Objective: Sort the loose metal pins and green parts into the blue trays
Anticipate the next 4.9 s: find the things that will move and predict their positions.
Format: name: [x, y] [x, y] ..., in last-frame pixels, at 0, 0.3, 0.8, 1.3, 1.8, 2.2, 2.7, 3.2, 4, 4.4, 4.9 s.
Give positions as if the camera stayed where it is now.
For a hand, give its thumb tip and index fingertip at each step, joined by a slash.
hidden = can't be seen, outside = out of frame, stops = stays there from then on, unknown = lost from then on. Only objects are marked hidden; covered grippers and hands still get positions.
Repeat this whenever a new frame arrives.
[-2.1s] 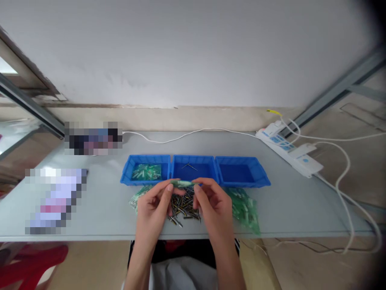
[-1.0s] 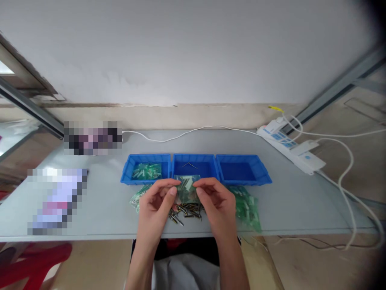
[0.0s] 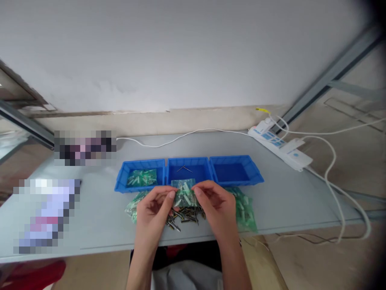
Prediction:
small green bag of parts: [184, 193] [180, 189] [181, 188] [153, 172] [149, 177] stops
small green bag of parts: hidden hidden hidden hidden [145, 206] [141, 207] [143, 201] [181, 194] [185, 209] [182, 208] [179, 209]
left hand: [174, 191]/[173, 192] [175, 191]/[167, 177] [162, 193]/[171, 190] [144, 194]/[150, 181] [119, 196]/[129, 195] [117, 197]/[125, 194] [113, 198]/[123, 196] [174, 194]/[173, 207] [177, 200]/[171, 211] [176, 201]/[172, 209] [174, 204]/[168, 217]
right hand: [195, 188]/[193, 193] [192, 190]/[190, 187] [192, 193]/[183, 192] [173, 208]/[167, 184] [176, 202]/[169, 201] [145, 221]/[134, 203] [157, 200]/[150, 201] [185, 195]/[190, 207] [191, 205]/[192, 209] [192, 203]/[192, 208] [190, 200]/[192, 212]

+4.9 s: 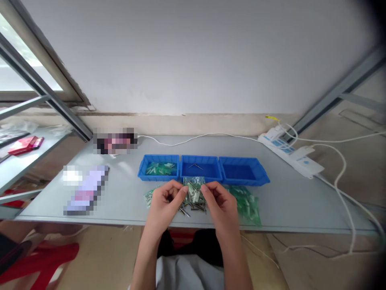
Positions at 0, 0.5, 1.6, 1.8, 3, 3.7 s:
left hand: [189, 186]/[182, 199] [188, 183]/[183, 193] [189, 181]/[187, 188] [187, 182]/[186, 189] [191, 179]/[189, 179] [186, 180]/[190, 182]
right hand: [202, 185]/[203, 197] [201, 180]/[201, 192] [205, 185]/[203, 193] [203, 184]/[202, 193] [207, 178]/[202, 182] [205, 182]/[199, 184]

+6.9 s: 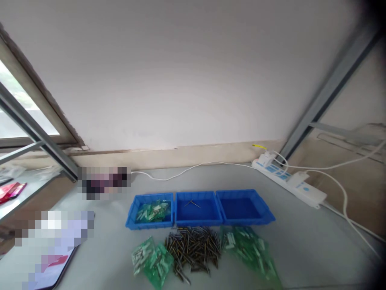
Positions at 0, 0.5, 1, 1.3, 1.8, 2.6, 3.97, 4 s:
small green bag of parts: [143, 254] [143, 254] [143, 254] [141, 254] [128, 248] [189, 237] stops

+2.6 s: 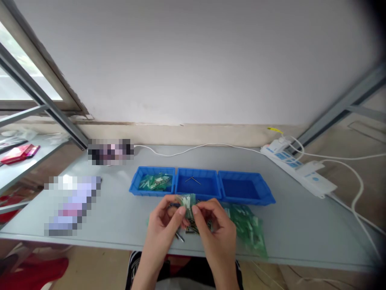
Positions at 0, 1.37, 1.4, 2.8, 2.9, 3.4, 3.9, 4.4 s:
small green bag of parts: [188, 206] [188, 206] [189, 205] [155, 183] stops
left hand: [186, 205]/[182, 207] [182, 202]/[183, 210] [184, 204]/[183, 208] [159, 195]/[155, 179] [158, 195]/[151, 178] [142, 196]/[149, 199] stops
right hand: [194, 206]/[194, 214] [200, 206]/[196, 207] [199, 207]/[197, 205] [201, 206]/[194, 204] [201, 207]/[193, 204] [166, 227]/[159, 213] [157, 230]/[151, 219] [157, 221]/[149, 218]

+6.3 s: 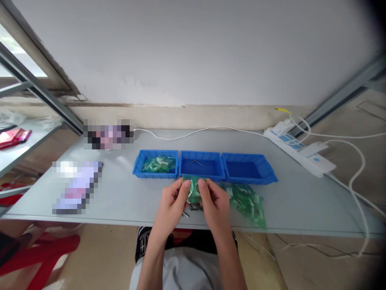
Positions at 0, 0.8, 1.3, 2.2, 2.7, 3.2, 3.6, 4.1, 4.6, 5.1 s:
small green bag of parts: [194, 191] [195, 188] [197, 188] [198, 182] [169, 163] [161, 163] stops
small green bag of parts: hidden hidden hidden hidden hidden hidden [252, 198] [251, 200] [196, 182] [195, 180]
left hand: [190, 180]/[185, 199] [190, 182]/[180, 201] [191, 179]/[187, 195] [193, 180]/[186, 169] [166, 170]/[163, 167] [160, 173]/[167, 174] [167, 171]/[174, 174] [164, 172]/[171, 175] [191, 180]/[187, 190] [187, 179]/[185, 178]
right hand: [200, 180]/[209, 200] [199, 184]/[208, 204] [204, 180]/[208, 199] [205, 183]/[206, 179] [211, 180]/[205, 180] [239, 183]/[236, 182] [244, 199]/[246, 190] [245, 191]/[242, 190] [200, 180]/[201, 187] [205, 181]/[199, 179]

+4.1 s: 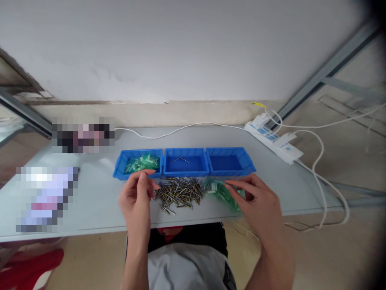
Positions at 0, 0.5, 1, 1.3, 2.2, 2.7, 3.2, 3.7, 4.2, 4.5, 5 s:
small green bag of parts: [232, 192] [179, 179] [179, 178] [177, 175] [176, 182] [176, 177] [178, 184] [143, 163] stops
small green bag of parts: hidden [237, 201] [237, 201] [237, 201] [237, 201] [237, 201] [237, 201] [237, 201] [237, 201] [237, 201] [245, 192]
left hand: [146, 172]/[154, 175] [173, 178]/[172, 188] [170, 177]/[169, 177] [169, 177]/[166, 173] [165, 178]/[169, 184] [171, 178]/[168, 183] [165, 176]/[170, 180] [139, 174]/[140, 168] [139, 175]/[145, 172] [148, 175]/[155, 174] [148, 175]/[155, 176]
right hand: [227, 183]/[224, 183] [183, 178]/[185, 184] [189, 177]/[183, 176] [186, 178]/[183, 177] [187, 179]/[180, 178] [184, 177]/[186, 169] [191, 178]/[184, 178] [209, 175]/[201, 173] [228, 178]/[227, 174] [228, 194]/[232, 183] [235, 181]/[234, 182]

